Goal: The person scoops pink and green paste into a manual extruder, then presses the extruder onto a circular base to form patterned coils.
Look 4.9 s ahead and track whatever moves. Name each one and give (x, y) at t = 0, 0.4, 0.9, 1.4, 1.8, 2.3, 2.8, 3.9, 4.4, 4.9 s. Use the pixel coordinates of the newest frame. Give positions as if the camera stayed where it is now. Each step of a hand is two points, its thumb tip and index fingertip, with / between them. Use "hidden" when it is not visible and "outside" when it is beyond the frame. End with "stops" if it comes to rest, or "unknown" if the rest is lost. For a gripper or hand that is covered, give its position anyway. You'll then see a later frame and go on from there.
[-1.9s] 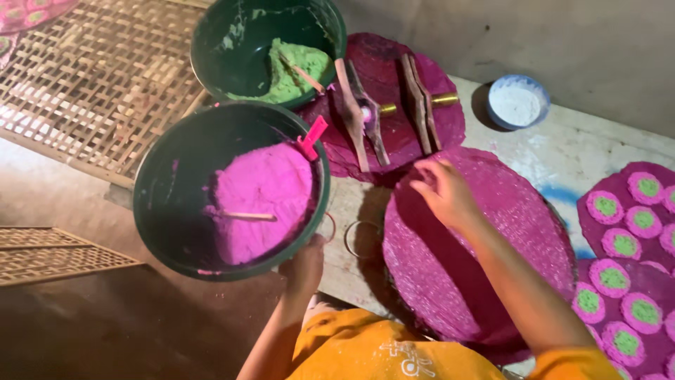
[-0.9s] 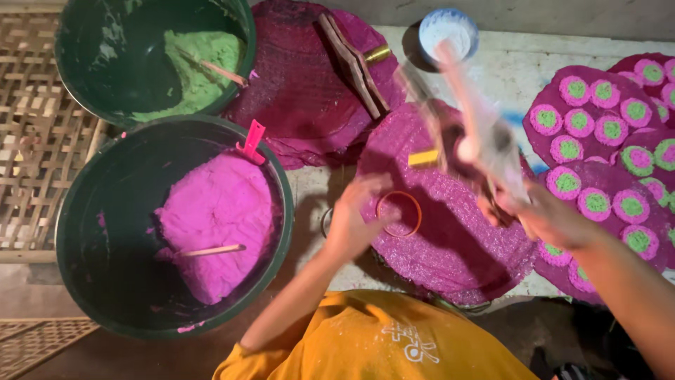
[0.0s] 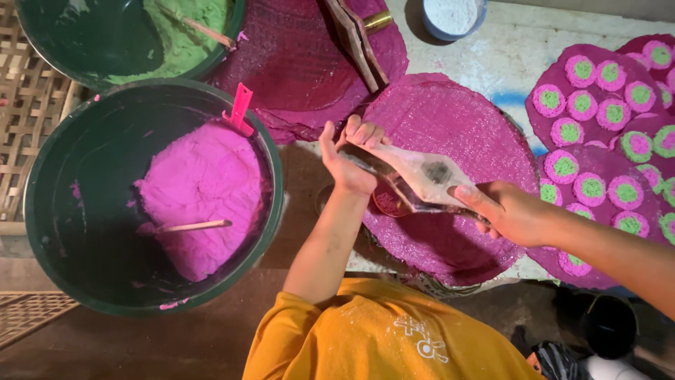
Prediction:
wooden extruder with brass nozzle: (422, 182) (412, 174) (492, 182) (575, 181) (466, 161) (408, 134) (411, 124) (596, 192) (448, 285) (341, 314)
orange ring mold: (392, 201) (392, 201) (402, 199) (405, 153) (401, 159) (401, 159) (401, 159) (429, 124) (416, 109) (416, 109)
left hand: (327, 123)/(347, 137) (319, 108)/(340, 126) (402, 201)/(391, 153) (408, 181)/(390, 127) (409, 114)/(417, 92) (341, 75)/(348, 93) (351, 68)/(357, 87) (444, 143)/(413, 84) (456, 321)/(468, 267) (297, 348)/(320, 319)
right hand: (458, 189)/(477, 225) (443, 190)/(447, 210) (551, 207)/(518, 234) (632, 225)/(548, 229) (522, 177)/(499, 215) (448, 137)/(455, 171) (450, 132)/(455, 153) (622, 244)/(564, 246) (531, 321)/(531, 285) (387, 357)/(399, 344)

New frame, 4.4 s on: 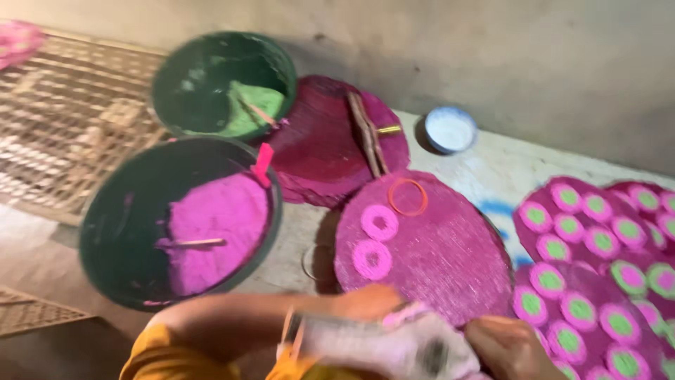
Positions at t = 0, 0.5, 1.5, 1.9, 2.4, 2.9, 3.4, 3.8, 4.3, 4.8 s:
wooden extruder with brass nozzle: (406, 346) (278, 351) (108, 214) (105, 213) (101, 207) (145, 212) (143, 203) (148, 191) (151, 192) (137, 186)
wooden stick with pink paste: (198, 243) (198, 243) (216, 202) (216, 224) (216, 254) (216, 182) (210, 192) (206, 189) (208, 183) (208, 161)
left hand: (395, 362)/(416, 316) (249, 359)/(278, 339) (124, 207)/(101, 192) (121, 208)/(102, 193) (116, 206)/(93, 188) (158, 213)/(148, 186) (164, 209)/(157, 187) (159, 202)/(146, 169) (169, 202)/(163, 175) (153, 206)/(141, 169)
right hand: (457, 365)/(464, 335) (317, 356)/(332, 354) (217, 212)/(216, 208) (208, 224)/(210, 221) (236, 250)/(217, 250) (227, 187)/(217, 179) (216, 206)/(200, 196) (194, 201)/(186, 189) (162, 200)/(159, 189) (167, 189)/(166, 181)

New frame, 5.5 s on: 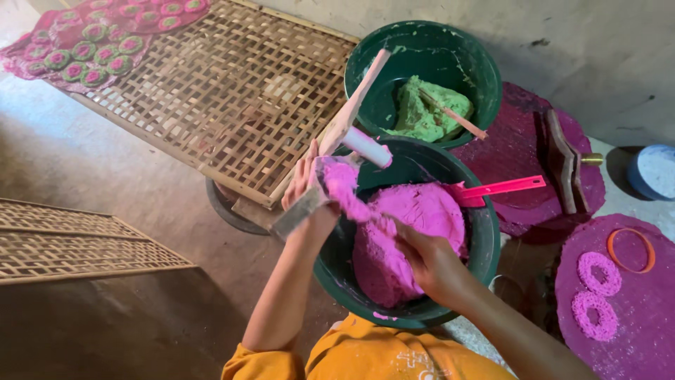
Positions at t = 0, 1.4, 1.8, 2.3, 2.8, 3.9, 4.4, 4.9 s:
wooden extruder with brass nozzle: (335, 174) outside outside outside outside outside (623, 284) (625, 279)
wooden stick with pink paste: (388, 225) (392, 311) stops
round base with magenta mesh: (628, 301) (628, 301) (628, 301) (596, 331) (639, 313) (615, 318) stops
left hand: (345, 178)/(318, 140) outside/(559, 359) outside (567, 238)/(560, 237) (565, 331)/(558, 287) (660, 265)/outside (537, 205)/(551, 208) (544, 204)/(559, 210)
right hand: (399, 247)/(392, 222) outside outside outside outside outside outside/(660, 353) (673, 304)/(655, 333)

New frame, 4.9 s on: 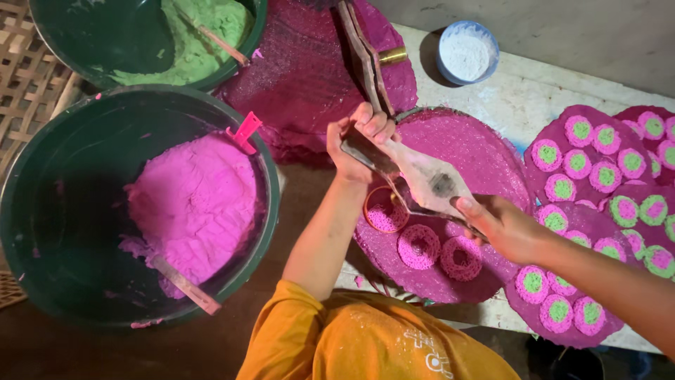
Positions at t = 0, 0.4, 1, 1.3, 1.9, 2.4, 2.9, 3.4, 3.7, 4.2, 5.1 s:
wooden extruder with brass nozzle: (424, 185) (427, 201) (571, 240) (573, 250) (444, 161) (449, 153) (451, 168) (604, 243) (635, 303) (502, 379) outside
orange ring mold: (386, 209) (386, 209) (401, 211) (417, 170) (414, 176) (414, 176) (414, 176) (417, 171) (462, 143) (454, 133) (454, 133)
left hand: (343, 121)/(358, 126) (347, 136)/(370, 137) (406, 234)/(398, 168) (422, 191)/(415, 126) (356, 78)/(381, 100) (370, 84)/(385, 103) (373, 97)/(394, 110) (425, 190)/(403, 132) (476, 172)/(461, 104) (470, 365)/(483, 344) outside/(121, 373)
right hand: (460, 200)/(458, 224) (462, 212)/(470, 252) (631, 294)/(526, 269) (627, 306)/(525, 278) (482, 166)/(478, 208) (479, 162)/(484, 190) (488, 175)/(492, 209) (633, 295)/(562, 286) (649, 366)/(588, 318) outside (235, 250)/(189, 268)

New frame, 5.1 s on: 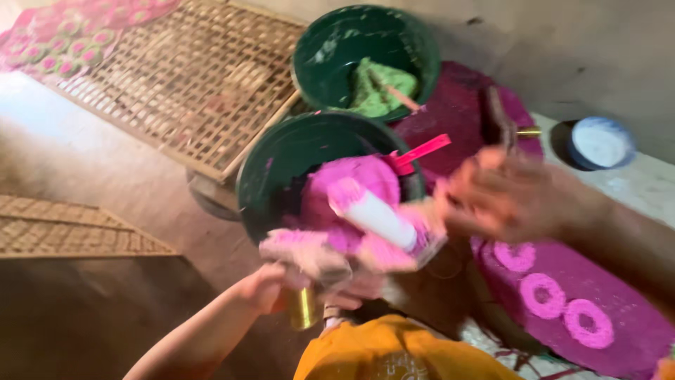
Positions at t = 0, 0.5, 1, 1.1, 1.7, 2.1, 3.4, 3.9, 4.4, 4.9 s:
wooden extruder with brass nozzle: (332, 253) (262, 182) (260, 181) (260, 181) (291, 192) (309, 207) (286, 160) (307, 153) (318, 161) (466, 296)
wooden stick with pink paste: hidden (315, 225) (337, 181) (339, 194) (392, 200) (388, 202) (356, 170) (367, 192) (367, 236) (365, 240)
left hand: (297, 280)/(349, 265) (280, 180)/(269, 173) (280, 179)/(260, 159) (280, 180)/(260, 159) (296, 196)/(288, 177) (322, 226)/(324, 195) (302, 161)/(287, 133) (314, 164)/(306, 141) (320, 190)/(325, 170) (448, 300)/(454, 292)
right hand: (464, 196)/(442, 194) (334, 239)/(342, 237) (358, 186)/(339, 179) (364, 200)/(342, 191) (404, 210)/(382, 202) (345, 220)/(335, 206) (376, 199)/(358, 166) (362, 203)/(363, 190) (376, 237)/(373, 204) (526, 335)/(538, 319)

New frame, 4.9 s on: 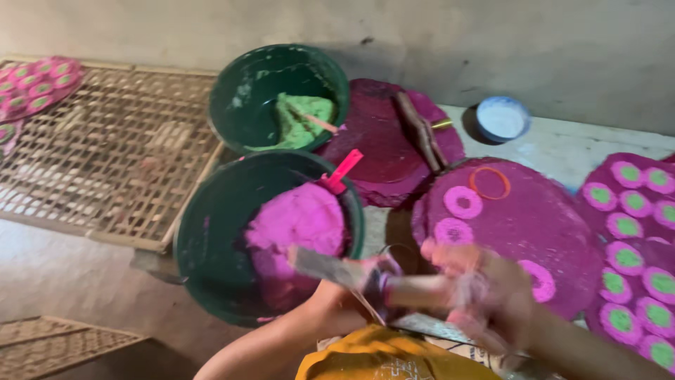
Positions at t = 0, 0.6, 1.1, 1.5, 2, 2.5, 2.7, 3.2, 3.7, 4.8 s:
wooden extruder with brass nozzle: (401, 290) (563, 284) outside (633, 266) (549, 236) (500, 195) (479, 187) (481, 185) (482, 197) outside
orange ring mold: (489, 183) (489, 183) (489, 183) (489, 183) (454, 215) (454, 200) (454, 200) (454, 200) (454, 200) (530, 219)
left hand: (395, 298)/(400, 287) (520, 292)/(546, 262) (428, 203)/(429, 195) (464, 280)/(456, 237) (461, 217)/(461, 197) (429, 150)/(439, 142) (406, 149)/(414, 148) (416, 148)/(424, 150) (415, 159)/(427, 156) (499, 251)/(508, 206)
right hand: (450, 313)/(449, 296) (632, 353)/(562, 287) outside/(630, 313) (663, 333)/(601, 281) (594, 280)/(540, 265) (544, 198)/(528, 240) (520, 189)/(519, 237) (513, 194)/(525, 230) (512, 205)/(532, 244) outside/(647, 281)

